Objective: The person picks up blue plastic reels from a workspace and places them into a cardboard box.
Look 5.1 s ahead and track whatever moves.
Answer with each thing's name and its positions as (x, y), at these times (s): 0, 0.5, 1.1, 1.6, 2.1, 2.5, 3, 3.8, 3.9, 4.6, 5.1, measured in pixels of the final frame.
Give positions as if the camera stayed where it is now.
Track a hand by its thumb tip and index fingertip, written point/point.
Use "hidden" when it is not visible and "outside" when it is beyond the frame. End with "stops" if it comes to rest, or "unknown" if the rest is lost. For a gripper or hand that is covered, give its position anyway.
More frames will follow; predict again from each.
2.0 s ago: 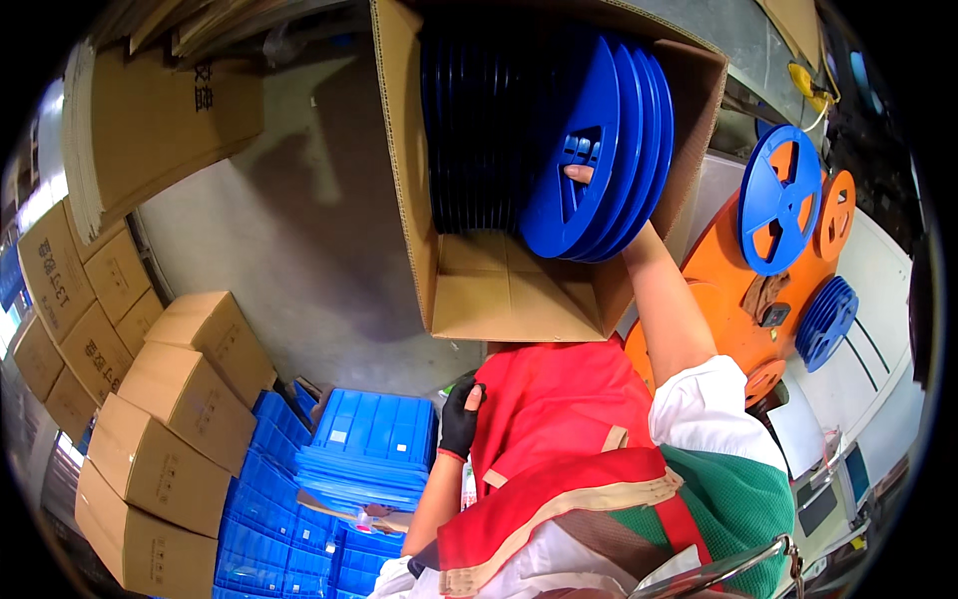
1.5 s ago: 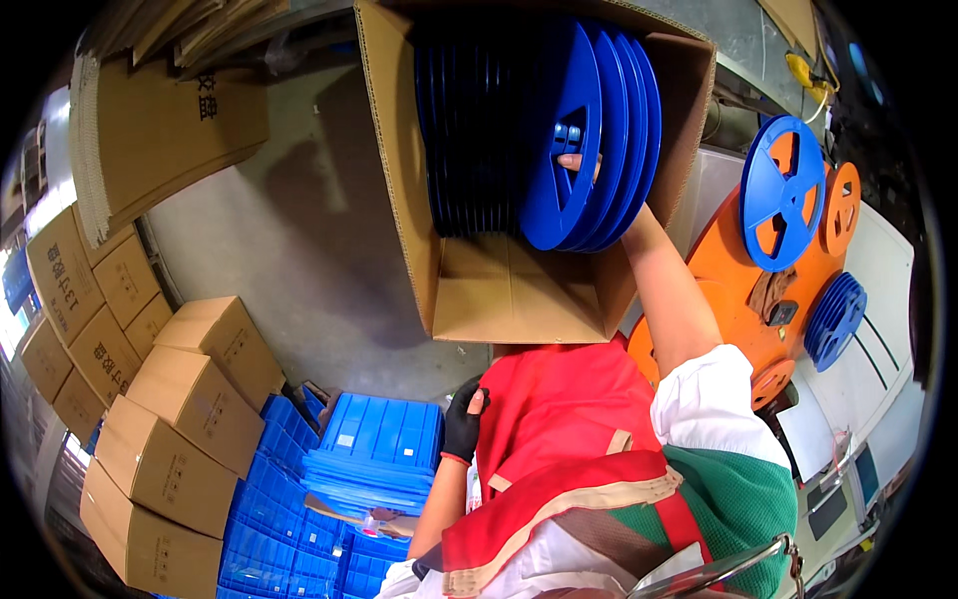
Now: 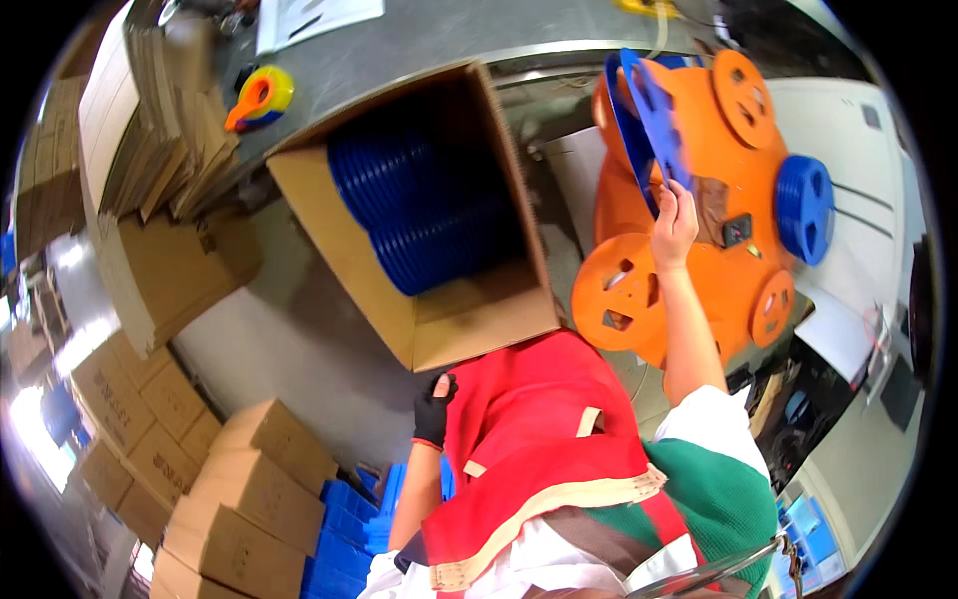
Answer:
blue plastic reel: (648, 132) (662, 232) (602, 195) (625, 170) (560, 215) (453, 299) (432, 329) (506, 291) (488, 313) (529, 274) (478, 326)
stack of blue reels: (805, 210) (805, 210) (805, 210) (806, 209) (733, 140) (676, 133) (661, 132) stops
blue plastic reel: hidden hidden hidden hidden hidden hidden (643, 170) (479, 278) (466, 301) hidden hidden
blue plastic reel: hidden hidden hidden hidden hidden hidden hidden (668, 130) (678, 131) (510, 250) (461, 308)
left hand: (445, 377)/(449, 372) (502, 247)/(550, 241) (512, 265)/(511, 241) (532, 243)/(534, 220) (444, 319)/(455, 281) (352, 363)/(381, 333) (384, 324)/(423, 295) (411, 294)/(431, 276) (402, 293)/(427, 278) (389, 299)/(428, 276) (364, 332)/(400, 305)
right hand: (669, 193)/(672, 185) (704, 267)/(692, 264) (776, 238)/(790, 234) (770, 220)/(774, 219) (684, 199)/(693, 181) (625, 191)/(643, 181) (729, 249)/(713, 250) (629, 201)/(643, 181) (640, 203)/(655, 183) (613, 211)/(611, 213) (671, 204)/(676, 191)

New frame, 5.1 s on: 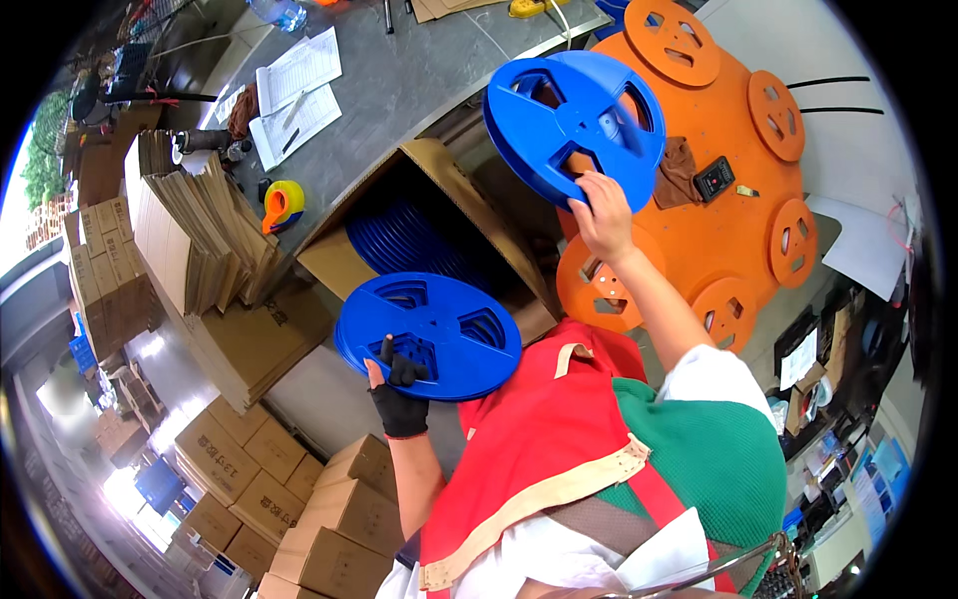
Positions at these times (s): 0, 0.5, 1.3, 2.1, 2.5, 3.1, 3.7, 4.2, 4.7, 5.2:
blue plastic reel: (425, 343) (401, 316) (425, 343) (426, 342) (429, 327) (424, 337) (418, 338) (416, 343) (418, 334) (411, 307)
blue plastic reel: (566, 132) (456, 275) (435, 327) hidden hidden hidden hidden hidden hidden hidden
blue plastic reel: hidden (582, 121) (557, 143) (452, 320) (467, 303) (468, 218) hidden hidden hidden hidden
blue plastic reel: hidden hidden hidden (585, 125) (585, 125) (585, 125) (585, 125) (586, 130) (495, 227) (436, 284)
left hand: (365, 360)/(388, 339) (369, 363)/(399, 331) (381, 361)/(399, 349) (487, 371)/(485, 350) (470, 358)/(473, 340) (456, 369)/(457, 359) (449, 367)/(451, 364) (436, 362)/(440, 361) (402, 352)/(429, 332) (414, 353)/(423, 344)
right hand: (580, 199)/(586, 183) (559, 242)/(541, 257) (632, 196)/(615, 197) (477, 354)/(489, 321) (492, 339)/(478, 327) (453, 231)/(456, 234) (499, 215)/(505, 194) (588, 196)/(596, 176) (607, 219)/(580, 234) (574, 193)/(589, 174)

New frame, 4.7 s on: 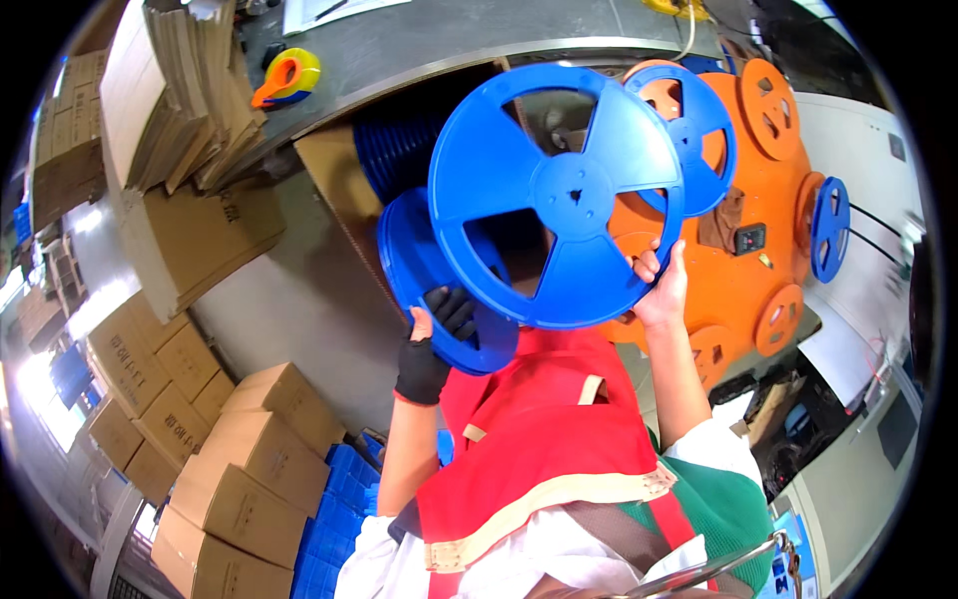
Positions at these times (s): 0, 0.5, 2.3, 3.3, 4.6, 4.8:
blue plastic reel: (437, 288) (443, 255) (439, 304) (414, 299) (437, 289) (427, 290)
blue plastic reel: (558, 195) (499, 238) hidden hidden hidden hidden
bunch of blue reels: hidden hidden (477, 293) (517, 163) hidden hidden
left hand: (415, 306)/(447, 288) (439, 315)/(448, 304) (504, 372)/(509, 337) (446, 347)/(443, 331) (458, 341)/(453, 338) (448, 343)/(444, 339)
right hand: (686, 243)/(658, 246) (632, 193)/(652, 182) (482, 344)/(477, 306) (512, 153)/(501, 166) (507, 180)/(511, 177) (500, 163)/(507, 157)

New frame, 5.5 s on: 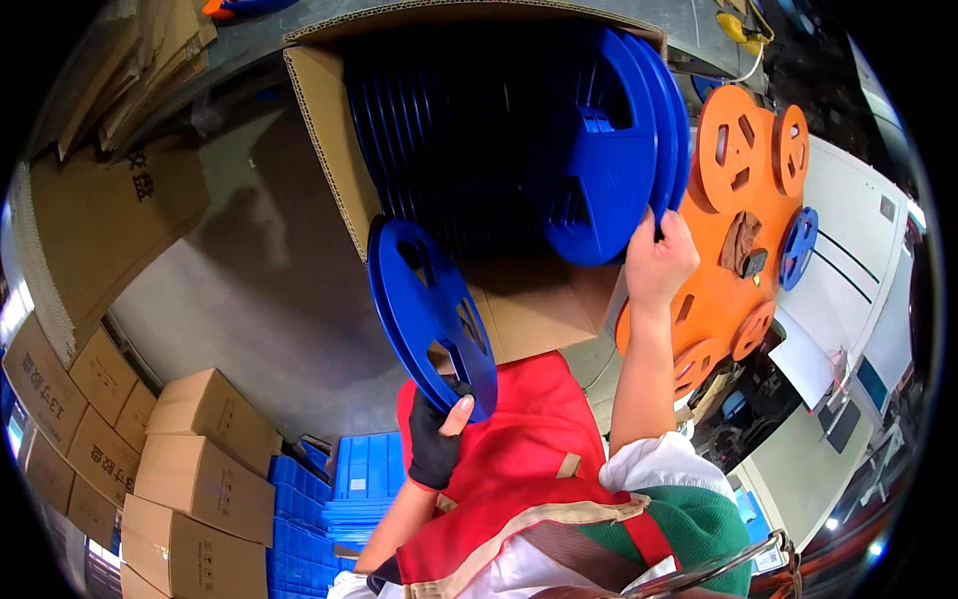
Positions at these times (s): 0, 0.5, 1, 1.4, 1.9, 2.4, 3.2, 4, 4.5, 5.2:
cardboard box: (479, 177) (479, 177) (479, 177) (479, 177) (479, 177) (479, 177) (476, 175) (464, 186) (427, 239) (391, 306)
blue plastic reel: (431, 317) (432, 319) (445, 315) (455, 306) (498, 279) (637, 162) (587, 169) hidden hidden hidden
left hand: (468, 397)/(460, 388) (468, 396)/(461, 389) (487, 389)/(477, 381) (493, 379)/(483, 368) (517, 401)/(510, 361) (414, 357)/(381, 346) (399, 329)/(387, 327) (368, 237)/(347, 267) (384, 359)/(385, 378) (427, 442)/(430, 444)
right hand: (647, 203)/(651, 221) (624, 198)/(630, 207) (629, 181)/(627, 170) (554, 227)/(549, 223) (539, 379)/(538, 350) (647, 236)/(640, 226) (625, 231)/(631, 210) (558, 330)/(550, 348) (581, 316)/(573, 322) (593, 366)/(590, 363)

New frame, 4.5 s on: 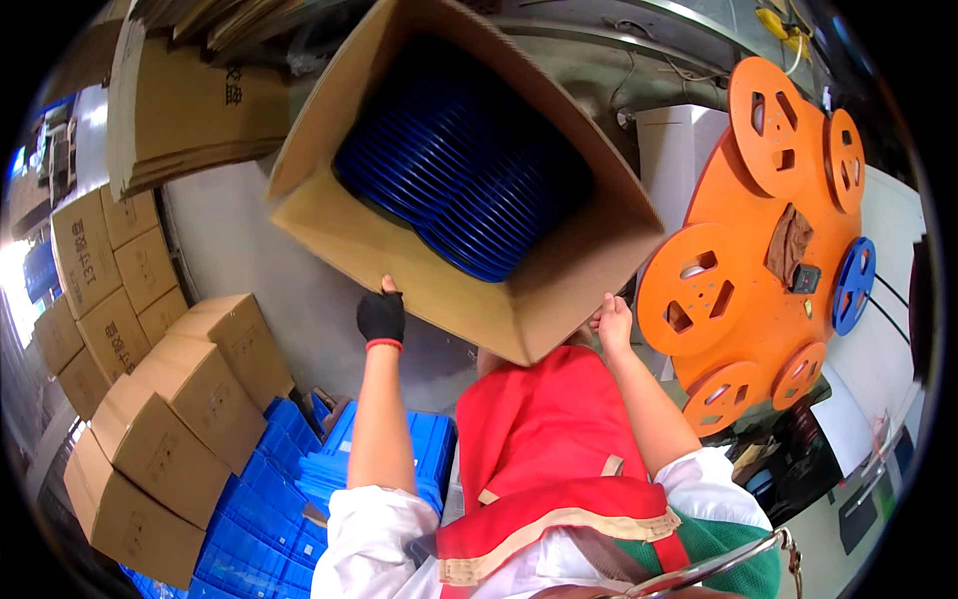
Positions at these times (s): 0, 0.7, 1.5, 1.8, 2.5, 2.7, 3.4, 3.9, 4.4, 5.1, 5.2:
cardboard box: (464, 180) (417, 237) stops
blue plastic reel: (853, 285) (853, 285) (853, 285) (850, 284) (846, 247) (690, 240) (426, 219) (444, 194) (403, 178) hidden hidden
left hand: (390, 274)/(388, 301) (415, 396)/(420, 401) (498, 453)/(486, 455) (527, 456)/(518, 461) (507, 423)/(505, 426) (456, 417)/(458, 417) (423, 314)/(416, 303) (417, 228)/(402, 209) (409, 188)/(383, 174) (414, 234)/(394, 218) (412, 277)/(398, 266)
right hand: (608, 294)/(600, 301) (611, 348)/(609, 346) (811, 300)/(816, 301) (822, 287)/(828, 289) (880, 343)/(876, 320) (837, 352)/(818, 331) (600, 197)/(576, 207) (598, 207)/(590, 223) (471, 194)/(496, 190) (412, 207)/(412, 185) (463, 240)/(456, 216)

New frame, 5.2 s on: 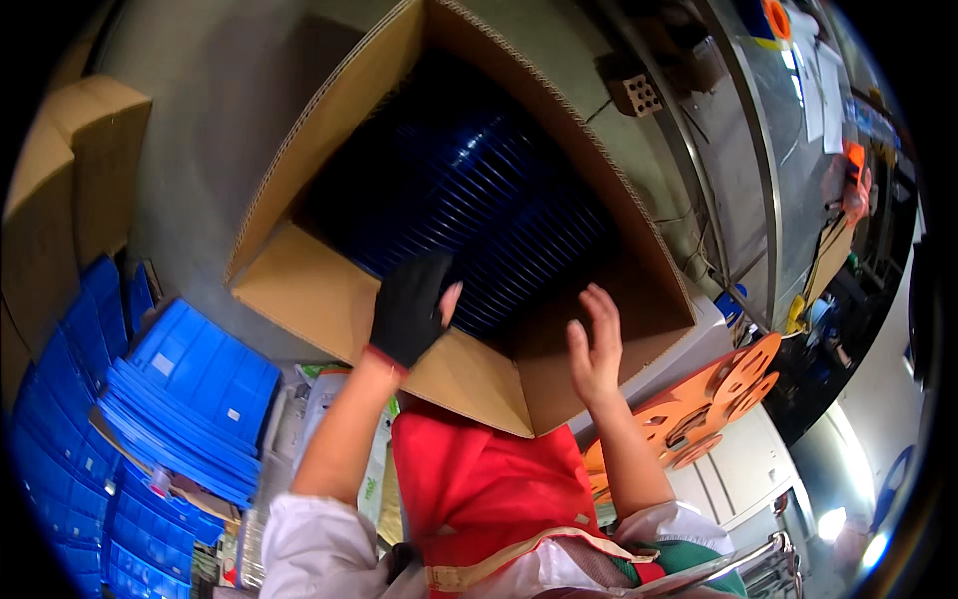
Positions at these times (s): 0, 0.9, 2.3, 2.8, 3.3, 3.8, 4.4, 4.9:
left hand: (451, 288)/(444, 263) (416, 419)/(388, 394) (419, 421)/(391, 398) (416, 421)/(388, 397) (419, 422)/(389, 395) (413, 421)/(388, 398) (402, 407)/(379, 388) (257, 338)/(271, 321)
right hand: (576, 324)/(588, 295) (480, 176)/(519, 148) (438, 111)/(453, 85) (425, 135)/(442, 99) (385, 181)/(387, 141) (386, 296)/(377, 269) (618, 361)/(645, 358) (550, 303)/(581, 305)

